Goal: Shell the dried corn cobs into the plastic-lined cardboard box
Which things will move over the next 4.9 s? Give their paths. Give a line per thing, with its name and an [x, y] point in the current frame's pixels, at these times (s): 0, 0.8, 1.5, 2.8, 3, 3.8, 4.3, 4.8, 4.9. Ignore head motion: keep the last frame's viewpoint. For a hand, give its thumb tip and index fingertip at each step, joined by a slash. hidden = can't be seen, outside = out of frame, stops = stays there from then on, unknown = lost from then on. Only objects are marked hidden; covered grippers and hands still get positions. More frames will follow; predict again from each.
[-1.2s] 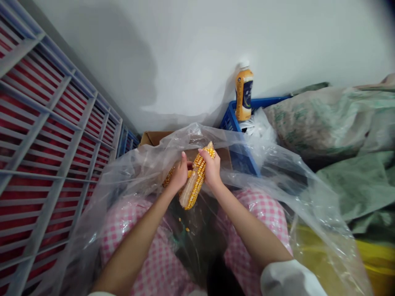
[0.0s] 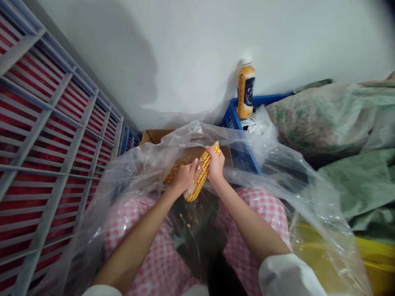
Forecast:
partly shelled dried corn cob: [201, 173] [206, 163] [203, 163] [203, 167] stops
left hand: [198, 162]/[199, 174] [197, 165]/[195, 174] [206, 168]/[198, 169] [206, 167]/[199, 169] [200, 163]/[199, 172] [206, 167]/[198, 172] [203, 165]/[202, 171] stops
right hand: [207, 147]/[211, 151] [217, 143]/[217, 147] [211, 144]/[213, 148] [212, 143]/[214, 147] [212, 143]/[214, 147] [209, 143]/[212, 147] stops

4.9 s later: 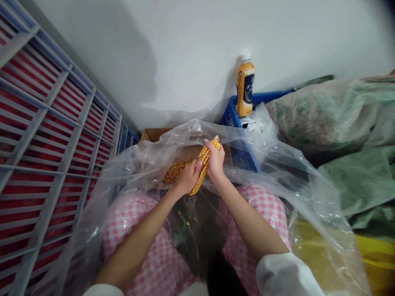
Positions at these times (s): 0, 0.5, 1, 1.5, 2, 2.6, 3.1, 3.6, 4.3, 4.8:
right hand: [207, 141]/[211, 146] [206, 141]/[210, 145] [206, 141]/[210, 146] [204, 142]/[208, 146] [203, 141]/[208, 146] [201, 140]/[205, 146] [199, 143]/[203, 148] stops

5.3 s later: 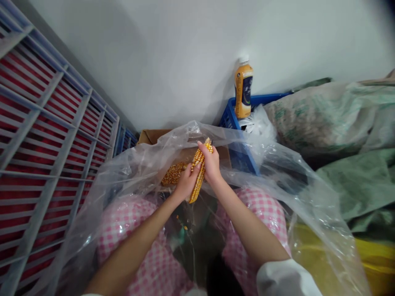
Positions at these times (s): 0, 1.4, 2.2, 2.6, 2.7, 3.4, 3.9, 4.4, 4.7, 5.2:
partly shelled dried corn cob: [197, 172] [195, 174] [194, 174] [193, 175] [193, 175] [194, 175] [194, 176] stops
left hand: [199, 165]/[200, 169] [198, 164]/[194, 173] [200, 164]/[197, 159] [190, 157]/[194, 157] [195, 159]/[197, 160] [197, 162]/[202, 163] [195, 159]/[200, 159] [192, 164]/[197, 163] [192, 162]/[198, 162] [193, 166]/[193, 168]
right hand: [199, 143]/[203, 148] [198, 144]/[201, 150] [202, 143]/[205, 151] [201, 143]/[204, 150] [201, 143]/[204, 150] [201, 143]/[203, 149] [201, 142]/[202, 149] [197, 144]/[199, 150] [199, 142]/[200, 150] [193, 147]/[196, 153]

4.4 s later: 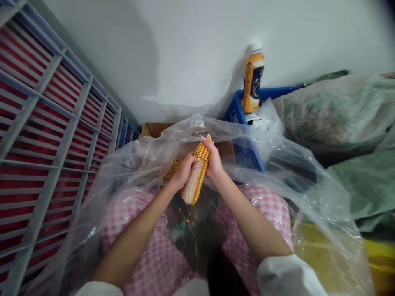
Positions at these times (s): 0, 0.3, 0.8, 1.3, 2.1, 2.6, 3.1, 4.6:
left hand: [196, 159]/[202, 157] [197, 157]/[203, 156] [198, 160]/[197, 162] [199, 159]/[200, 161] [197, 160]/[198, 161] [198, 166]/[200, 161] [196, 156]/[200, 161] [195, 161]/[194, 163]

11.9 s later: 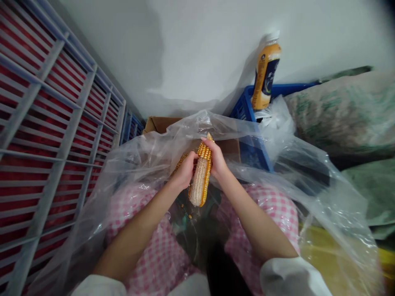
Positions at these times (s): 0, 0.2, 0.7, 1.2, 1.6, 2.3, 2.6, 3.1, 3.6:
right hand: [203, 139]/[205, 145] [203, 139]/[205, 144] [206, 136]/[208, 143] [208, 134]/[207, 141] [210, 134]/[208, 141] [209, 135]/[206, 141] [206, 136]/[206, 142] stops

